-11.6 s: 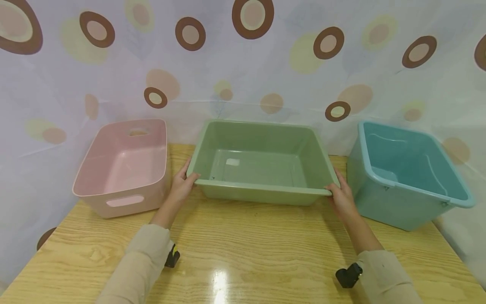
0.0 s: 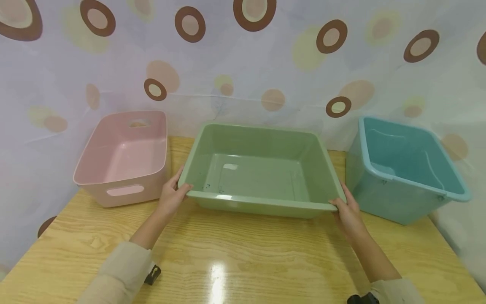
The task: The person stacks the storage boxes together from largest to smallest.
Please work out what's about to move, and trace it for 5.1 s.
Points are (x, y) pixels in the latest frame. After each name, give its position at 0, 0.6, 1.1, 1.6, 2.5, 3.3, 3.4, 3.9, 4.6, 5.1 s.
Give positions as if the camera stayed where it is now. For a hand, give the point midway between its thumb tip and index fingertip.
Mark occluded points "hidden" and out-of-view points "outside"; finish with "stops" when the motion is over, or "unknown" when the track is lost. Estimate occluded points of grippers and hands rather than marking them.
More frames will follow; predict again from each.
left hand: (195, 173) (195, 173) (195, 174) (194, 176) (193, 180) (193, 181) stops
right hand: (338, 186) (339, 187) (339, 187) (339, 189) (340, 192) (341, 194) (341, 194) stops

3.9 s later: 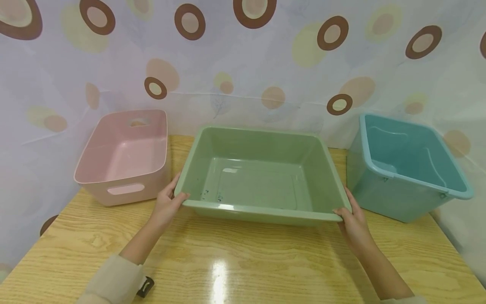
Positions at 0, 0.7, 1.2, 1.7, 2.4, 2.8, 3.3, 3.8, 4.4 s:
left hand: (193, 181) (192, 182) (192, 183) (192, 183) (191, 181) (190, 180) (181, 181) (165, 183) (137, 192)
right hand: (342, 194) (342, 195) (342, 196) (342, 196) (342, 196) (340, 202) (321, 222) (286, 232) (240, 232)

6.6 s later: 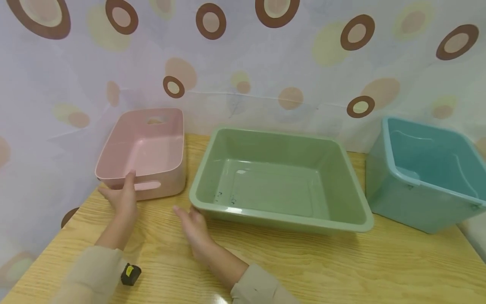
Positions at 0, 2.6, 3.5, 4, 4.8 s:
pink basket with handle slots: (145, 153) hidden (135, 169) (130, 165) (121, 165)
right hand: (194, 202) (176, 196) (163, 187) (159, 183) (182, 150)

